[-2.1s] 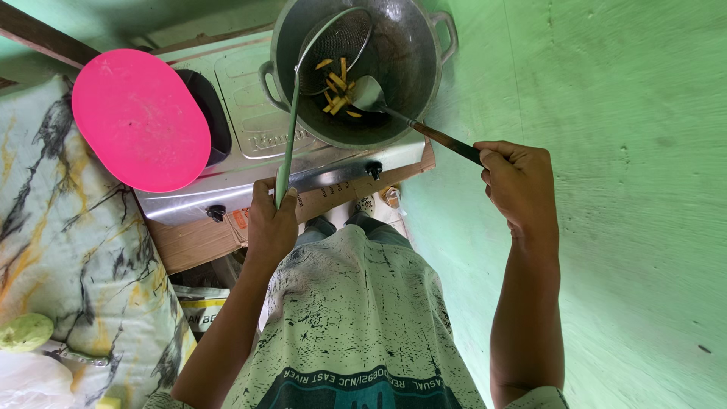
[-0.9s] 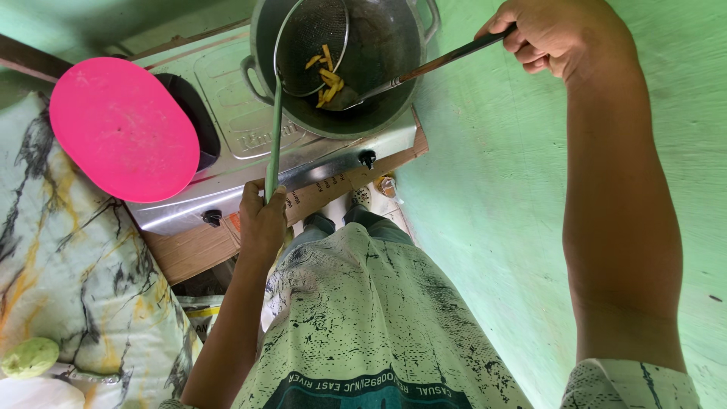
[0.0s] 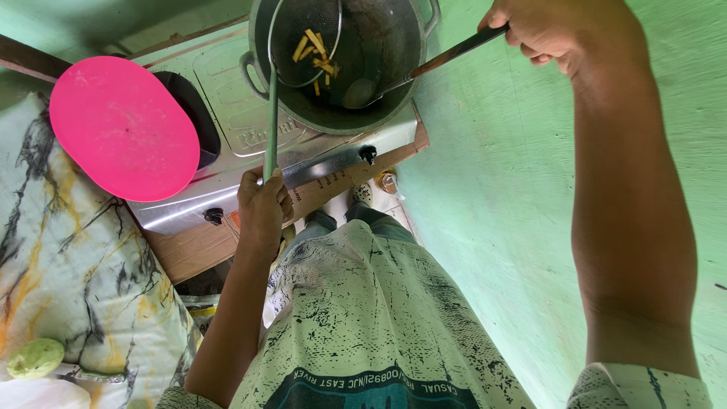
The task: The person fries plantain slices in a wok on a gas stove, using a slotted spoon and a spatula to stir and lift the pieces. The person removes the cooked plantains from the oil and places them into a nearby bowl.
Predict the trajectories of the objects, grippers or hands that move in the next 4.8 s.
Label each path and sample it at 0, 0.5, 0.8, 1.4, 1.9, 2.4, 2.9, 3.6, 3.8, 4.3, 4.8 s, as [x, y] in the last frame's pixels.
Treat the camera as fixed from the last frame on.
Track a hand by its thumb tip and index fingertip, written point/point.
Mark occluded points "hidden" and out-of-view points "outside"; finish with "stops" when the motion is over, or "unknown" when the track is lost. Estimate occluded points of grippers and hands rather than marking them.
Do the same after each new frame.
wire mesh strainer with long handle: [275, 70] [261, 60] [261, 62] [266, 72] [281, 85] [274, 75] [272, 75] [276, 76] [283, 80] [298, 82] [314, 74]
metal spatula with dark wooden handle: [413, 75] [414, 74] [405, 84] [397, 93] [373, 60] [423, 95] [379, 72] [388, 77] [372, 65] [428, 65] [430, 95]
batch of fried plantain strips: [315, 55] [300, 37] [302, 34] [311, 47] [312, 60] [303, 48] [294, 45] [307, 52] [315, 52] [338, 55] [344, 27]
left hand: [278, 171]/[277, 172] [267, 162]/[266, 164] [272, 167]/[269, 169] [274, 177]/[273, 179] [272, 174]/[282, 176] [280, 173]/[278, 174] [280, 176]/[278, 178] [285, 178]/[283, 180] [287, 176]/[287, 180] [275, 175]/[292, 175] [283, 176]/[304, 171]
right hand: [509, 22]/[499, 25] [506, 43]/[496, 47] [493, 89]/[482, 86] [479, 106]/[465, 106] [459, 90]/[446, 80] [497, 104]/[484, 103] [476, 78]/[461, 75] [470, 64]/[453, 63] [473, 56]/[451, 52] [509, 118]/[497, 107] [472, 203]/[467, 185]

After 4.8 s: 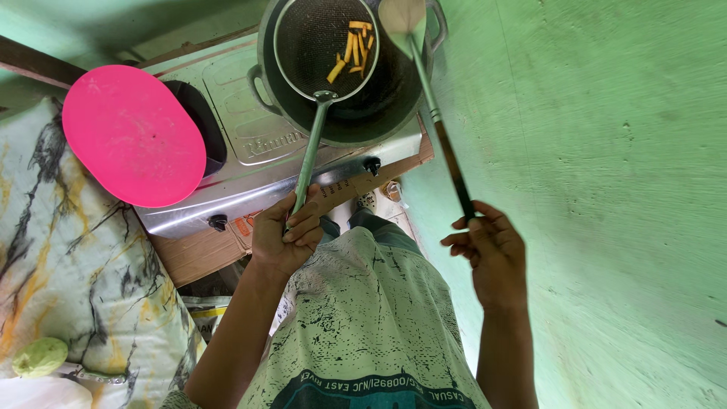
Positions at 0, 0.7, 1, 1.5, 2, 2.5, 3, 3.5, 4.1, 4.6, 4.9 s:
wire mesh strainer with long handle: [325, 97] [335, 94] [339, 94] [337, 94] [327, 96] [355, 99] [341, 75] [326, 34] [332, 20] [322, 5] [333, 39]
metal spatula with dark wooden handle: [436, 118] [448, 128] [439, 153] [428, 159] [452, 151] [400, 141] [392, 134] [400, 111] [420, 102] [429, 88] [409, 108]
batch of fried plantain strips: [353, 49] [360, 42] [361, 48] [356, 51] [349, 43] [380, 53] [366, 27] outside outside outside outside
left hand: [292, 193]/[312, 189] [296, 189]/[319, 187] [295, 186]/[319, 184] [293, 186]/[316, 184] [292, 185]/[316, 185] [320, 201]/[345, 207] [306, 191]/[327, 198] [275, 177]/[304, 191] [274, 172]/[303, 181] [256, 170]/[287, 181] [268, 176]/[299, 190]
right hand: [476, 223]/[472, 205] [466, 256]/[474, 226] [465, 265]/[470, 240] [453, 263]/[458, 241] [461, 251]/[464, 227] [446, 221]/[434, 199] [450, 216]/[433, 200] [460, 208]/[442, 190] [486, 205]/[465, 186] [493, 199]/[476, 180] [478, 200]/[462, 183]

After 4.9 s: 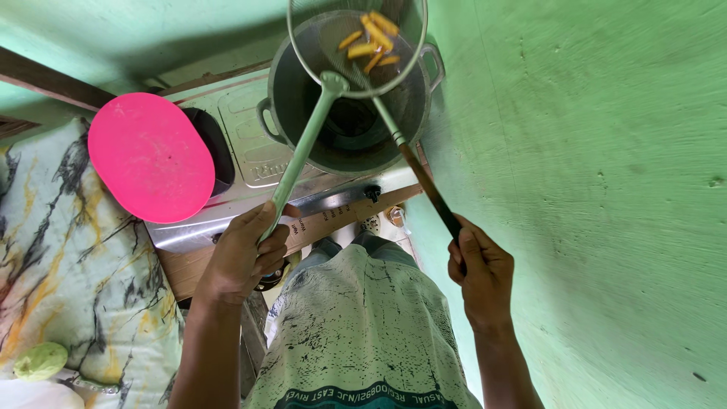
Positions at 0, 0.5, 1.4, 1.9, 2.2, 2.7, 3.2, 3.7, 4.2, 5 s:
wire mesh strainer with long handle: [333, 83] [318, 102] [326, 117] [331, 113] [331, 115] [330, 77] [335, 68] [332, 69] [324, 65] [319, 82]
metal spatula with dark wooden handle: [402, 144] [400, 156] [402, 175] [404, 171] [391, 171] [401, 149] [410, 138] [407, 141] [401, 133] [397, 156]
batch of fried plantain strips: [373, 41] [345, 69] [342, 82] [347, 78] [340, 77] [350, 33] [355, 24] [353, 23] [342, 23] [330, 28]
left hand: [267, 202]/[295, 216] [270, 204]/[297, 220] [280, 206]/[305, 221] [281, 205]/[306, 221] [284, 208]/[307, 224] [269, 203]/[296, 219] [276, 204]/[304, 216] [271, 210]/[303, 212] [275, 211]/[308, 212] [270, 211]/[305, 219]
right hand: [465, 233]/[451, 215] [452, 237]/[444, 219] [435, 257]/[438, 236] [435, 256]/[439, 235] [442, 248]/[431, 233] [453, 249]/[441, 229] [458, 247]/[446, 225] [458, 254]/[444, 232] [457, 244]/[444, 222] [439, 259]/[438, 231]

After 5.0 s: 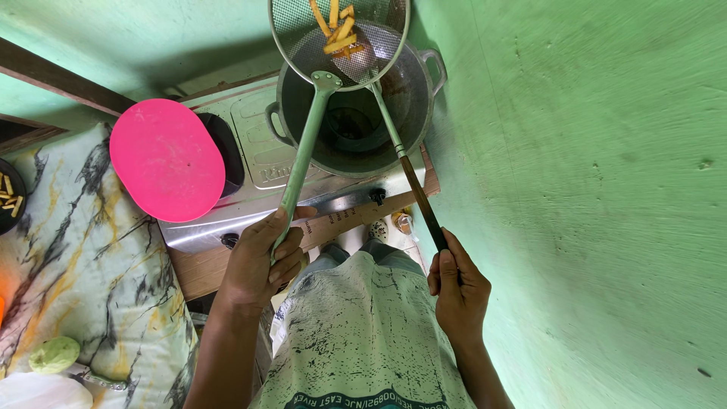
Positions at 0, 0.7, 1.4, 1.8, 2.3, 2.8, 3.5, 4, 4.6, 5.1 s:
wire mesh strainer with long handle: [326, 82] [339, 121] [342, 100] [338, 113] [332, 122] [330, 131] [313, 103] [327, 113] [286, 120] [34, 220]
metal spatula with dark wooden handle: [402, 155] [389, 168] [420, 149] [400, 163] [398, 166] [394, 171] [384, 159] [374, 151] [376, 155] [378, 155]
batch of fried plantain strips: [337, 30] [350, 82] [357, 52] [352, 69] [344, 79] [339, 88] [324, 49] [341, 64] [295, 58] outside
left hand: [278, 207]/[312, 216] [301, 218]/[326, 228] [292, 215]/[319, 225] [294, 216]/[322, 225] [292, 220]/[319, 230] [293, 223]/[315, 233] [281, 216]/[309, 225] [295, 220]/[320, 229] [235, 242]/[269, 243] [59, 312]/[88, 298]
right hand: [444, 257]/[443, 229] [452, 246]/[432, 232] [464, 251]/[455, 230] [455, 249]/[443, 230] [452, 252]/[443, 236] [448, 249]/[439, 233] [428, 226]/[416, 213] [416, 211]/[404, 200] [421, 216]/[409, 205] [429, 220]/[417, 210]

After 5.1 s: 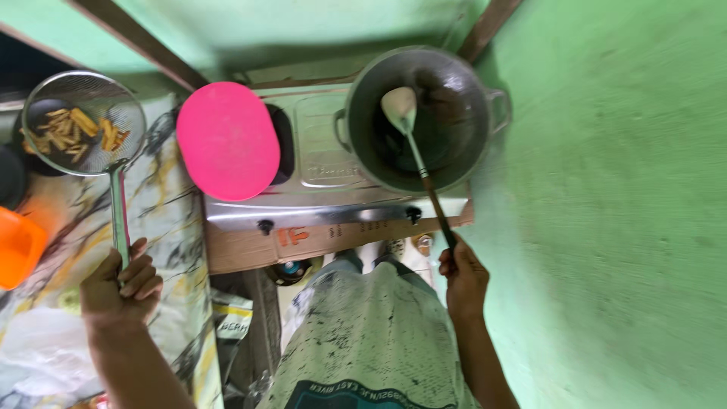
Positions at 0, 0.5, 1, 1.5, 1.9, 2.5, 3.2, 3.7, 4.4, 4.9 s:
wire mesh strainer with long handle: [115, 166] outside outside outside outside [110, 145] [339, 151] [434, 159] [400, 145] [388, 145]
metal spatula with dark wooden handle: [424, 174] [423, 180] [430, 185] [437, 191] [436, 192] [439, 189] [449, 185] [431, 180] [419, 175] [415, 173]
batch of fried plantain strips: [100, 130] outside outside [23, 161] [80, 145] stops
left hand: [113, 250]/[139, 244] [26, 232]/[52, 230] [46, 233]/[59, 229] [37, 221]/[52, 234] [26, 232]/[31, 245] [140, 240]/[164, 234] [288, 261]/[313, 266] [367, 226]/[381, 243] [342, 208]/[359, 223] [152, 293]/[115, 306]
right hand: [460, 246]/[449, 234] [457, 248]/[447, 237] [461, 258]/[452, 247] [464, 265]/[454, 253] [464, 264]/[455, 252] [466, 258]/[455, 246] [463, 250]/[453, 239] [430, 247]/[428, 236] [418, 248]/[415, 236] [443, 240]/[418, 235]

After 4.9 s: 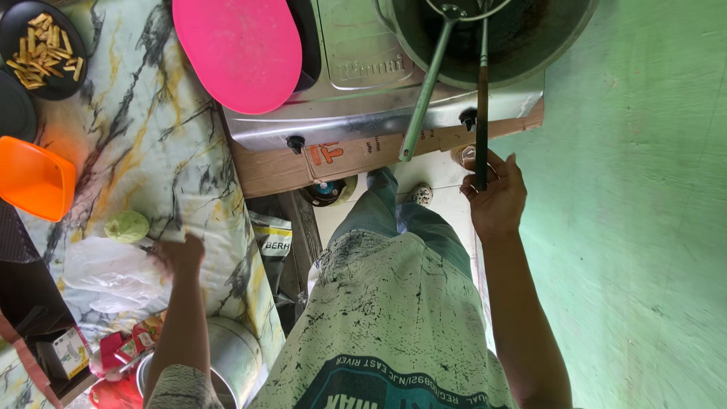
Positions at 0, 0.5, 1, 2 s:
metal spatula with dark wooden handle: [483, 70] [503, 88] stops
small metal knife: [154, 247] [169, 276] [169, 284] [317, 216]
left hand: [192, 229]/[161, 243] [200, 260]/[181, 283] [197, 268]/[193, 284] [329, 239]/[323, 230]
right hand: [514, 160]/[480, 154] [503, 208]/[490, 208] [513, 240]/[513, 242] [365, 252]/[376, 212]

